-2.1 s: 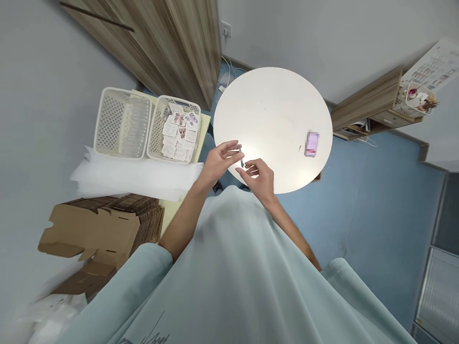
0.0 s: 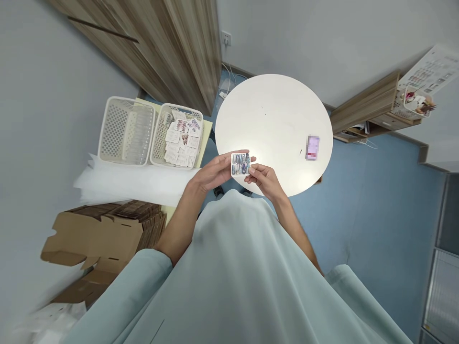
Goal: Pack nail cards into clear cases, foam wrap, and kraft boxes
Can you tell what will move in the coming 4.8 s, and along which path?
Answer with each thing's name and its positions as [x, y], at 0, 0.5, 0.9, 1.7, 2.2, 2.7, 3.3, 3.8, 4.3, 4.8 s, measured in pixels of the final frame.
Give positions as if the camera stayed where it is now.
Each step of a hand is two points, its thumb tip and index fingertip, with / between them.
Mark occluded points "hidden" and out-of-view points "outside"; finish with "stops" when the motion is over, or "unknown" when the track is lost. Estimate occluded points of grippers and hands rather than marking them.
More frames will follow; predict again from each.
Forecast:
nail card with dark blue press-on nails: [240, 163] [243, 164] [248, 164] [251, 166] [266, 167] [247, 172] [239, 169] [224, 167] [203, 165] [203, 165]
left hand: [236, 159]/[250, 153] [246, 160]/[247, 150] [243, 156]/[239, 156] [244, 166]/[238, 162] [258, 177]/[260, 177] [241, 175]/[239, 171] [223, 174]/[224, 170] [156, 162]/[156, 155] [152, 157]/[135, 146] [151, 151]/[125, 137]
right hand: [248, 168]/[245, 172] [239, 176]/[247, 171] [255, 166]/[255, 168] [258, 161]/[257, 156] [266, 161]/[261, 156] [248, 169]/[249, 168] [243, 169]/[244, 165] [194, 154]/[199, 152] [166, 152]/[175, 151] [164, 153]/[174, 152]

